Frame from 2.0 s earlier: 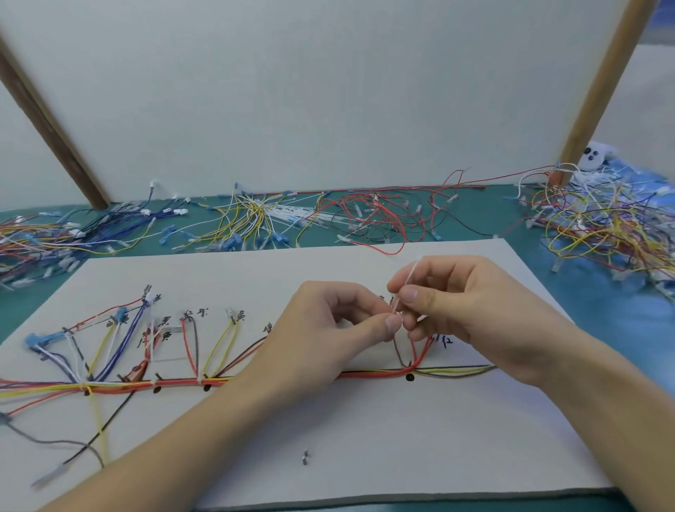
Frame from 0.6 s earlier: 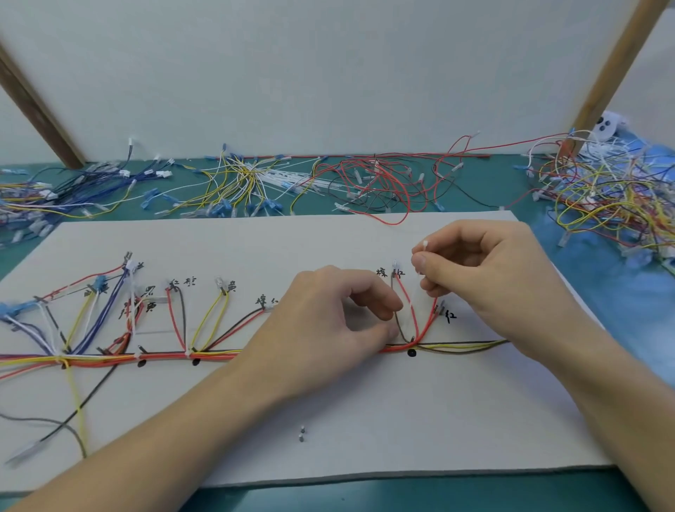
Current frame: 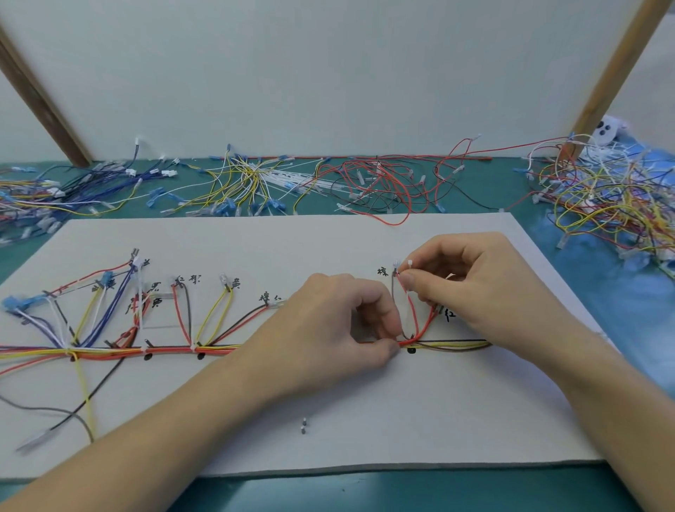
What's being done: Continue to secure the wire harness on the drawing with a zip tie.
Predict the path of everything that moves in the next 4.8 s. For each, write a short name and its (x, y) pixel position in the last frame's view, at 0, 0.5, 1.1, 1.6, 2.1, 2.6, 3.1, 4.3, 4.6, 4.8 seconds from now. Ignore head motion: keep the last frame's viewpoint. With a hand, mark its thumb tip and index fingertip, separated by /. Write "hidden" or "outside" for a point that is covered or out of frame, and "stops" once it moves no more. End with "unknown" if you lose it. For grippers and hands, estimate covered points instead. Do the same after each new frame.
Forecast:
white zip tie: (408, 270) (410, 291) (404, 305) (402, 315) (403, 316) (407, 317) (409, 307) (393, 307) (400, 328) (403, 328)
left hand: (391, 343)/(393, 335) (391, 342)/(397, 339) (384, 345)/(395, 341) (393, 347)/(397, 339) (433, 388)/(418, 358) (436, 380)/(418, 356) (431, 347)/(406, 341) (413, 326)/(379, 300) (421, 350)/(398, 325) (414, 347)/(400, 327)
right hand: (401, 277)/(404, 271) (405, 268)/(409, 268) (399, 288)/(406, 292) (402, 303)/(408, 309) (395, 289)/(405, 311) (401, 297)/(397, 298) (404, 305)/(402, 311) (396, 308)/(391, 312) (401, 310)/(397, 318) (404, 309)/(399, 314)

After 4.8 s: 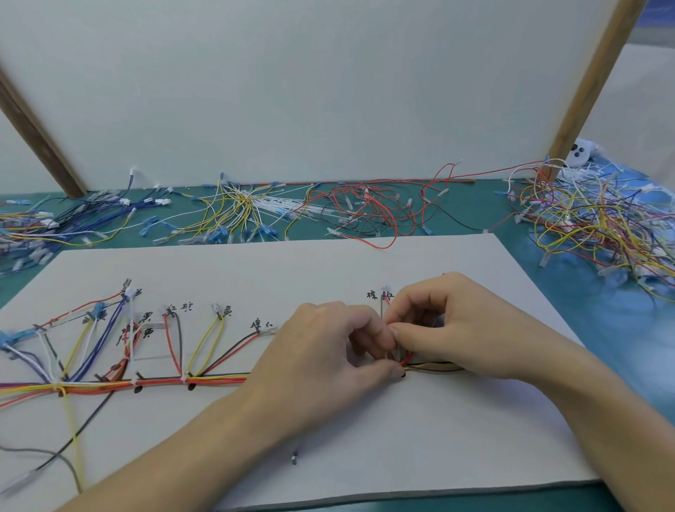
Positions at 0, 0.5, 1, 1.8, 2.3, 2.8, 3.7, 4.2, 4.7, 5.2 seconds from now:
left hand: (403, 371)/(388, 351) (401, 368)/(396, 350) (396, 365)/(393, 350) (394, 368)/(397, 340) (394, 366)/(397, 339) (396, 366)/(400, 341) (392, 364)/(402, 343) (392, 360)/(400, 340) (393, 354)/(404, 342) (387, 349)/(394, 340)
right hand: (392, 333)/(387, 339) (395, 337)/(385, 337) (405, 338)/(384, 329) (399, 333)/(390, 328) (404, 332)/(389, 329) (404, 332)/(388, 330) (405, 329)/(389, 328) (406, 330)/(389, 330) (405, 333)/(391, 331) (400, 340)/(393, 337)

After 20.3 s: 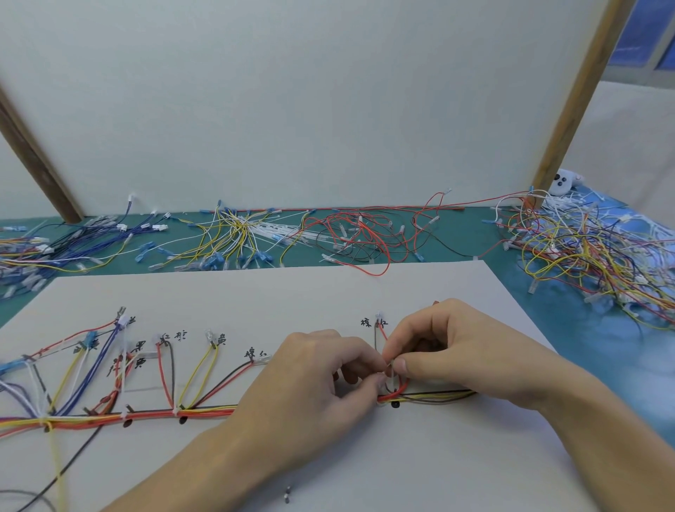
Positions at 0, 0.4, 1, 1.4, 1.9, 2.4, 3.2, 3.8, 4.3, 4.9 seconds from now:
left hand: (380, 379)/(390, 376) (377, 382)/(391, 375) (378, 379)/(393, 370) (381, 378)/(394, 369) (383, 376)/(397, 367) (383, 374)/(395, 368) (388, 372)/(389, 368) (392, 371)/(389, 381) (391, 373)/(386, 385) (389, 362)/(390, 367)
right hand: (396, 365)/(383, 364) (395, 364)/(385, 363) (396, 365)/(388, 363) (393, 366)/(386, 366) (390, 366)/(383, 366) (389, 366)/(390, 363) (390, 363)/(391, 365) (398, 367)/(395, 371) (396, 364)/(396, 375) (389, 351)/(387, 360)

